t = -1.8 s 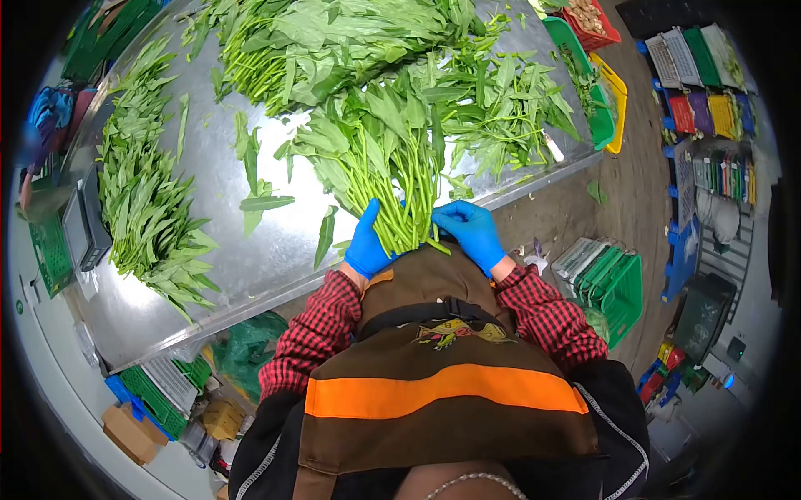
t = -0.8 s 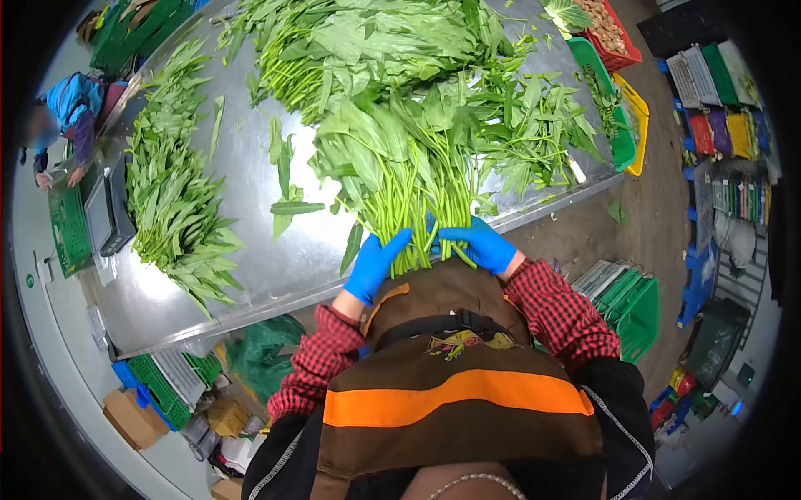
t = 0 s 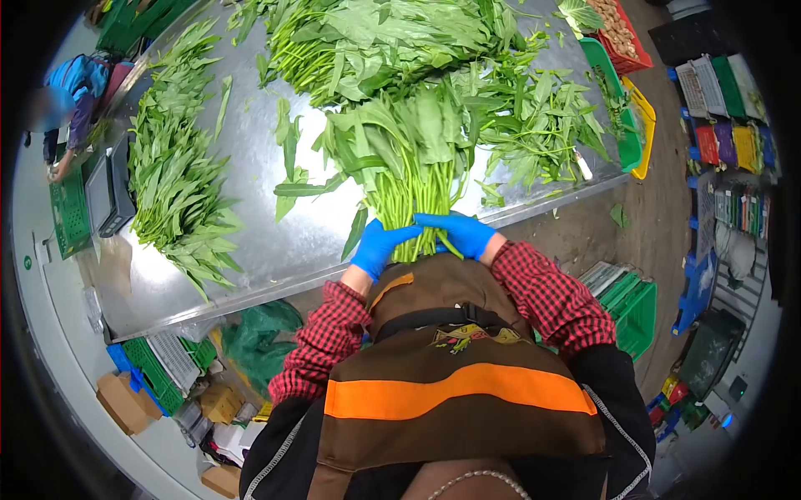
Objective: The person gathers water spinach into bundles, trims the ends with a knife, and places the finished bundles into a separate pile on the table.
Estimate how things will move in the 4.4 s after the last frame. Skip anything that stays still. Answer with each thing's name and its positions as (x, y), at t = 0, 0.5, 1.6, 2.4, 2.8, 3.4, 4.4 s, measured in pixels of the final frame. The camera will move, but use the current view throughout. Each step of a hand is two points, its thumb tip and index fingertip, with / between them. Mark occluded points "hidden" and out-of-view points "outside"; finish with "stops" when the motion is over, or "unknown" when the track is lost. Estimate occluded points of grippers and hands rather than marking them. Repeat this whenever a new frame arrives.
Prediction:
water spinach bundle: (405, 170) (404, 143) (381, 140) (382, 140) (383, 144) (378, 140) (347, 155)
left hand: (416, 228)/(412, 209) (330, 214)/(341, 196) (416, 209)/(425, 200) (410, 199)/(425, 192) (423, 209)/(428, 200) (419, 209)/(416, 194) (262, 185)/(260, 164)
right hand: (421, 218)/(410, 220) (500, 186)/(486, 188) (478, 106)/(469, 109) (453, 169)/(454, 172) (429, 198)/(433, 195) (423, 193)/(420, 190) (399, 108)/(380, 105)

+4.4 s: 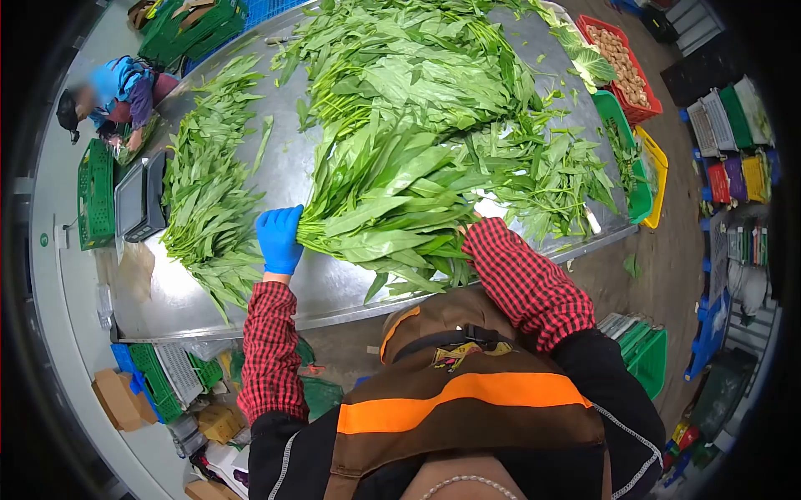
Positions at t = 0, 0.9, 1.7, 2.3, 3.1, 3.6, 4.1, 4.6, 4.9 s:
water spinach bundle: (378, 206) (323, 208) (211, 170) (187, 145) (207, 157) (209, 123) stops
left hand: (299, 225)/(300, 206) (315, 278)/(322, 271) (195, 224)/(190, 201) (156, 186)/(155, 175) (171, 204)/(163, 187) (194, 153)/(192, 147) (332, 77)/(324, 58) (345, 97)/(340, 84) (342, 100)/(343, 77)
right hand: (427, 169)/(410, 164) (470, 224)/(457, 227) (453, 227)/(446, 231) (465, 229)/(468, 235) (467, 229)/(467, 236) (451, 224)/(448, 232) (450, 231)/(443, 234) (432, 197)/(428, 200) (400, 193)/(398, 197)

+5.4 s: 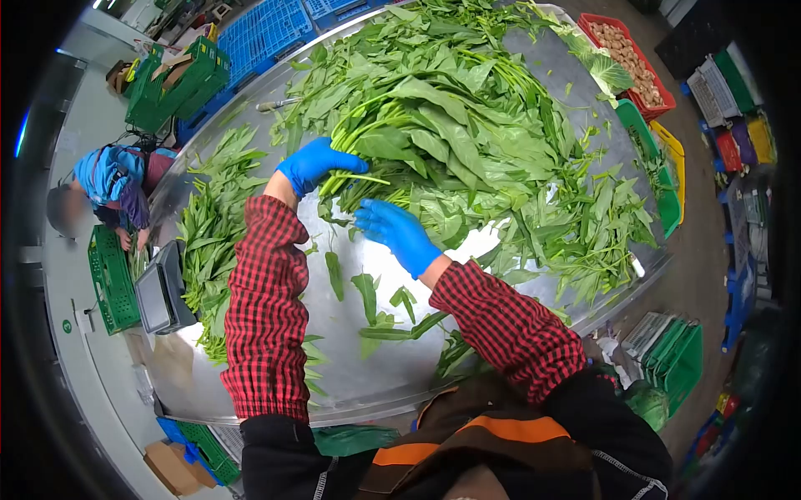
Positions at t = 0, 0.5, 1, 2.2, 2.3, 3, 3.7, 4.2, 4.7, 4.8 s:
water spinach bundle: (407, 135) (398, 143) (398, 137) (389, 234) (400, 239) (424, 265) (429, 262) (439, 273) (404, 320) (340, 322)
left hand: (364, 164)/(370, 156) (361, 182)/(361, 146) (362, 173)/(360, 151) (411, 356)/(386, 349) (416, 357)/(392, 347) (480, 366)/(471, 349) (507, 365)/(498, 347) (538, 390)/(527, 354) (492, 365)/(485, 332) (420, 351)/(410, 326)
right hand: (378, 207)/(363, 203) (390, 173)/(380, 169) (383, 213)/(382, 211) (408, 347)/(419, 346) (423, 353)/(433, 353) (471, 360)/(459, 360) (495, 354)/(479, 357) (520, 357)/(515, 357) (622, 274)/(630, 262) (633, 265)/(641, 253)

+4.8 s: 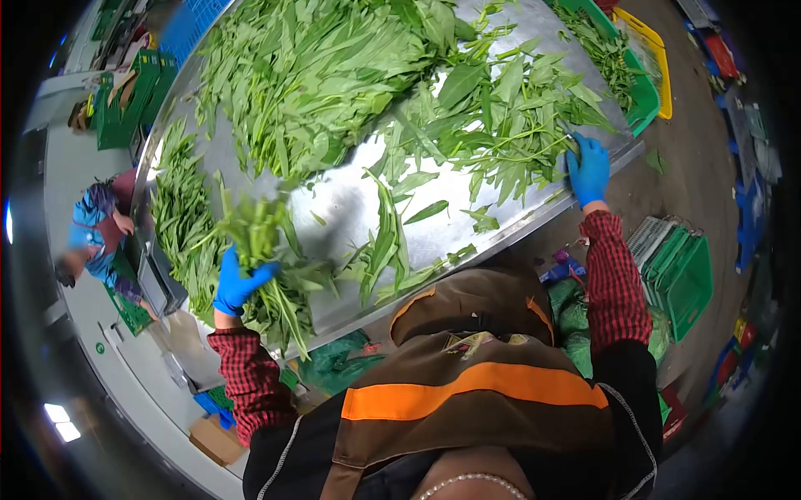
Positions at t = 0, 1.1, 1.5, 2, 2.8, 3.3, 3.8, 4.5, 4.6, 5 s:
water spinach bundle: (269, 256) (368, 230) (368, 220) (336, 183) (444, 155) (445, 158) (438, 184) (457, 209) (454, 205) (433, 209)
white-handled knife: (572, 140) (411, 286) (400, 280) (437, 230) (501, 136) (488, 131) (570, 128) stops
heap of leaf scraps: (519, 119) (519, 119) (519, 119) (532, 102) (606, 59) stops
left hand: (278, 269)/(272, 247) (390, 211)/(372, 199) (382, 203)/(361, 193) (356, 200)/(348, 171) (478, 145)/(452, 132) (478, 146)/(454, 133) (460, 158)/(460, 137) (442, 231)/(450, 228) (438, 239)/(443, 224) (434, 247)/(430, 229)
right hand: (572, 151)/(581, 136) (432, 288)/(425, 276) (414, 287)/(404, 274) (484, 130)/(473, 116) (504, 143)/(508, 138) (493, 140)/(498, 138) (488, 208)/(508, 150) (466, 199)/(465, 195) (469, 195)/(461, 194) (466, 201)/(448, 199)

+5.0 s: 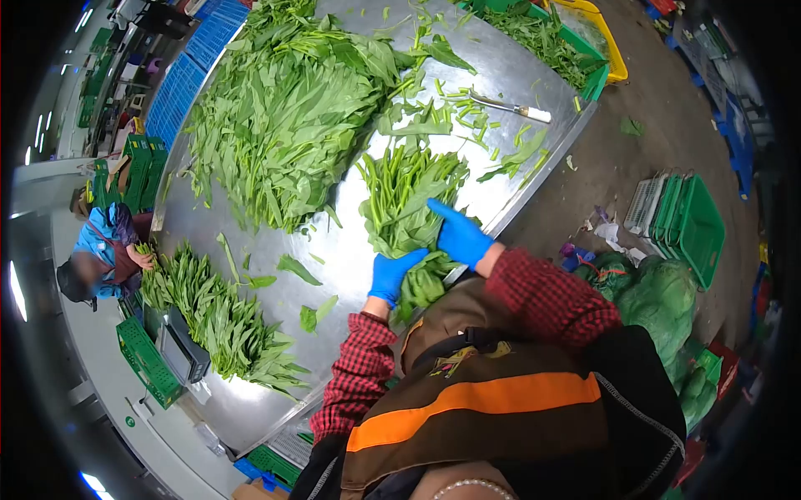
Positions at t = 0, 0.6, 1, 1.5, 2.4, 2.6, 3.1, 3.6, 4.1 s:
water spinach bundle: (411, 219) (383, 238) (390, 244) (394, 257) (326, 247) (326, 257) (327, 287) (339, 290) (338, 300)
left hand: (420, 252)/(414, 239) (386, 289)/(370, 262) (386, 298)/(369, 267) (370, 317)/(363, 284) (289, 268)/(299, 242) (286, 275)/(296, 252) (287, 296)/(298, 280) (294, 292)/(310, 284) (292, 304)/(306, 300)
right hand: (437, 202)/(423, 207) (483, 173)/(481, 176) (449, 196)/(451, 201) (453, 197)/(450, 194) (442, 210)/(434, 216) (462, 187)/(460, 187) (457, 169)/(459, 179) (368, 240)/(367, 225) (452, 154)/(449, 159)

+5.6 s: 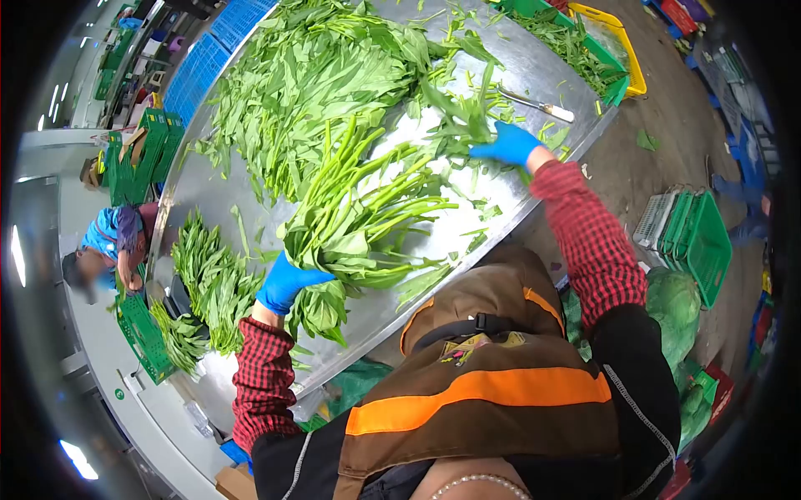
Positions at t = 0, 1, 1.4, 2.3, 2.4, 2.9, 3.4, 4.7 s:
water spinach bundle: (353, 222) (377, 227) (372, 232) (360, 232) (361, 234) (378, 243) (382, 244) (410, 271)
left hand: (332, 278)/(325, 234) (364, 266)/(363, 235) (342, 270)/(347, 242) (337, 275)/(342, 249) (340, 286)/(343, 252) (354, 306)/(350, 251) (361, 307)/(357, 248) (385, 332)/(391, 277)
right hand: (477, 148)/(491, 133) (421, 150)/(414, 158) (491, 172)/(499, 159) (426, 181)/(419, 198) (457, 167)/(451, 177) (451, 191)/(448, 178) (453, 211)/(449, 196) (494, 158)/(495, 131)

